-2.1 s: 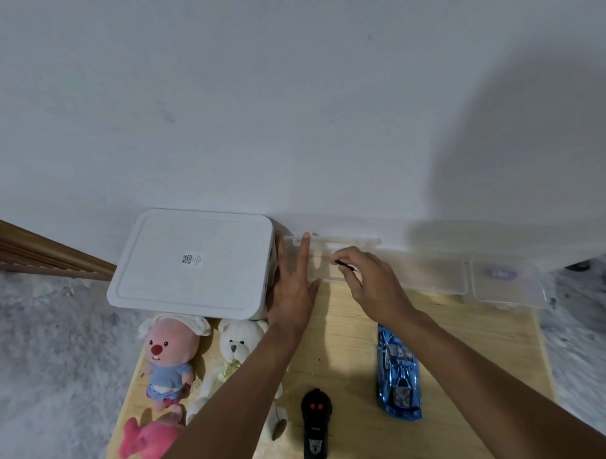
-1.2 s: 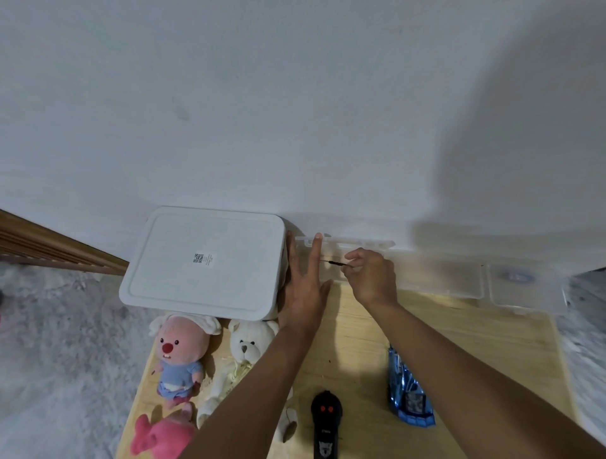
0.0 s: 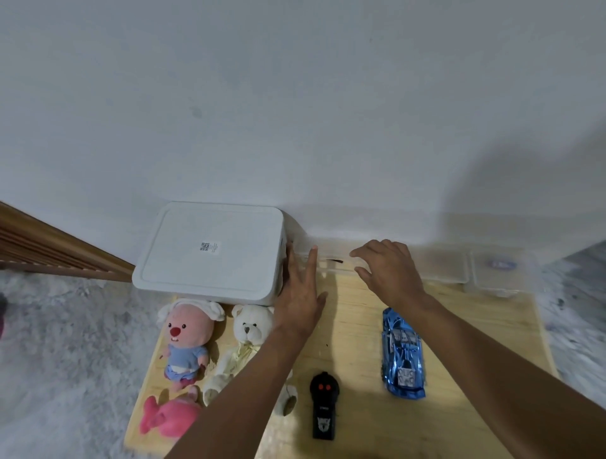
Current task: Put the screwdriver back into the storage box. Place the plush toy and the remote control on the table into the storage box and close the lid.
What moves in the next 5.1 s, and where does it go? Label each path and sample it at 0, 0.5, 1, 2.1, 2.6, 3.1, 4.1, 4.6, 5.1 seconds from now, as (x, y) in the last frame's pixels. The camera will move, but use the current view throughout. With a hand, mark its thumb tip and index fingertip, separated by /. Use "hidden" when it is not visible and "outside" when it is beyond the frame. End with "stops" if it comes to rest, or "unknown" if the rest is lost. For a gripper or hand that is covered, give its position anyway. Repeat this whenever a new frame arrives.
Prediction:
white storage box lid: (211, 248) (211, 248) (211, 248) (211, 248) (207, 249) (211, 247) (200, 247) (306, 263) (518, 379)
left hand: (328, 288)/(311, 245) (328, 297)/(312, 256) (324, 301)/(312, 259) (186, 237)/(173, 207) (190, 267)/(177, 224) (197, 274)/(195, 234) (186, 278)/(179, 226) (291, 300)/(275, 237) (507, 422)/(475, 354)
right hand: (360, 270)/(355, 255) (366, 281)/(353, 267) (364, 287)/(351, 265) (250, 259)/(259, 217) (220, 272)/(242, 230) (215, 271)/(249, 231) (199, 278)/(229, 230) (314, 307)/(341, 248) (553, 446)/(554, 371)

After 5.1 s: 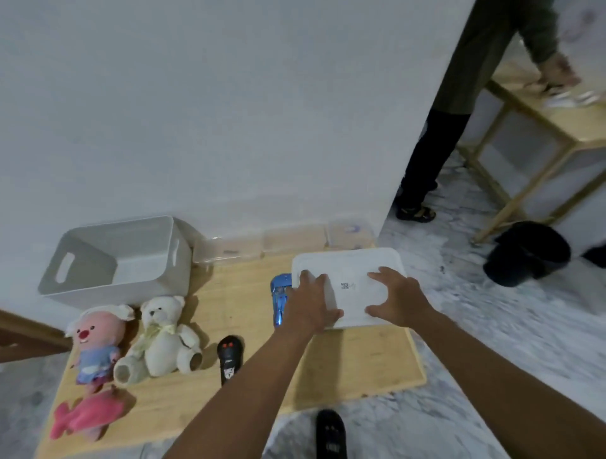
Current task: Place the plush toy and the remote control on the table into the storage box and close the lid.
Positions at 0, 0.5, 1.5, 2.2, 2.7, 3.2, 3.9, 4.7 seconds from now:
white storage box lid: (348, 286) (364, 326) (371, 313) stops
pink plush doll in blue outfit: (98, 344) (98, 344) (98, 344) (103, 341) (32, 336) (20, 243) (94, 251) (121, 264)
white teddy bear: (162, 340) (162, 340) (162, 340) (149, 335) (66, 339) (56, 238) (114, 244) (128, 263)
left hand: (342, 313)/(323, 280) (351, 344)/(339, 309) (96, 337)/(78, 311) (101, 347)/(96, 316) (35, 342)/(8, 314) (18, 250)/outside (89, 256)/(69, 231) (104, 261)/(99, 251)
right hand: (363, 313)/(370, 276) (391, 351)/(384, 314) (137, 338)/(145, 295) (148, 347)/(151, 308) (74, 359)/(67, 306) (70, 249)/(60, 199) (128, 260)/(119, 231) (132, 259)/(139, 245)

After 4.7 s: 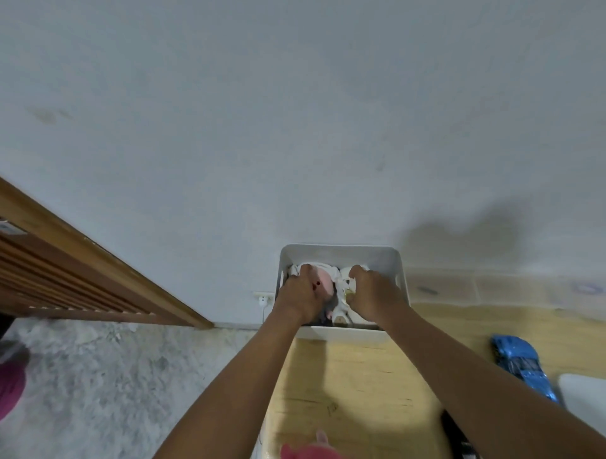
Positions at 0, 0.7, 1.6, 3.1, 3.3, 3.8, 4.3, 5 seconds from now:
pink plush fish: (312, 452) (312, 452) (318, 452) (322, 296) (320, 300) (321, 305) (326, 310) (326, 310)
black remote control: (457, 438) (457, 438) (459, 440) (365, 301) (363, 304) (363, 310) (377, 313) (377, 313)
left hand: (323, 290)/(311, 274) (353, 381)/(347, 360) outside/(329, 446) (330, 313)/(320, 281) (328, 317)/(318, 286) (326, 320)/(319, 292) (378, 275)/(369, 259) outside
right hand: (351, 292)/(353, 275) (416, 379)/(416, 364) outside/(461, 431) (362, 315)/(353, 282) (364, 316)/(357, 285) (362, 317)/(359, 293) (422, 267)/(423, 265) outside

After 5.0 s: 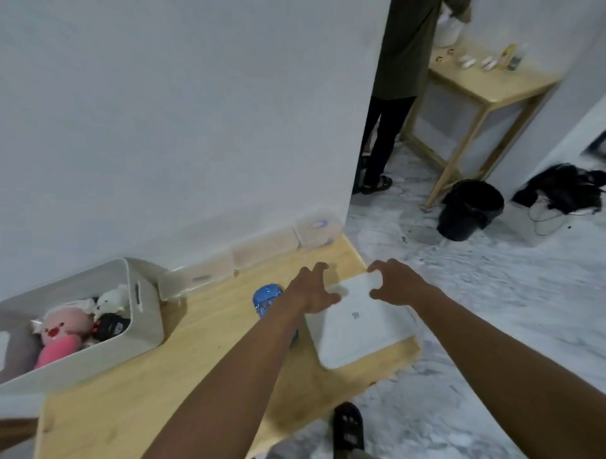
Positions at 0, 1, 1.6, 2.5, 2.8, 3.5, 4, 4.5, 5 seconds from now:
white storage box lid: (360, 316) (356, 316) (300, 262) (66, 316) (62, 317) (72, 315) stops
left hand: (342, 296)/(327, 264) (354, 325)/(336, 300) (293, 267)/(273, 249) (37, 321)/(17, 303) (33, 322)/(18, 302) (28, 322)/(9, 301) (31, 323)/outside (31, 324)/(6, 300) (28, 324)/(4, 301)
right hand: (371, 295)/(370, 271) (381, 325)/(378, 293) (320, 272)/(322, 241) (66, 335)/(86, 291) (63, 336)/(81, 294) (70, 316)/(98, 276) (76, 316)/(99, 272) stops

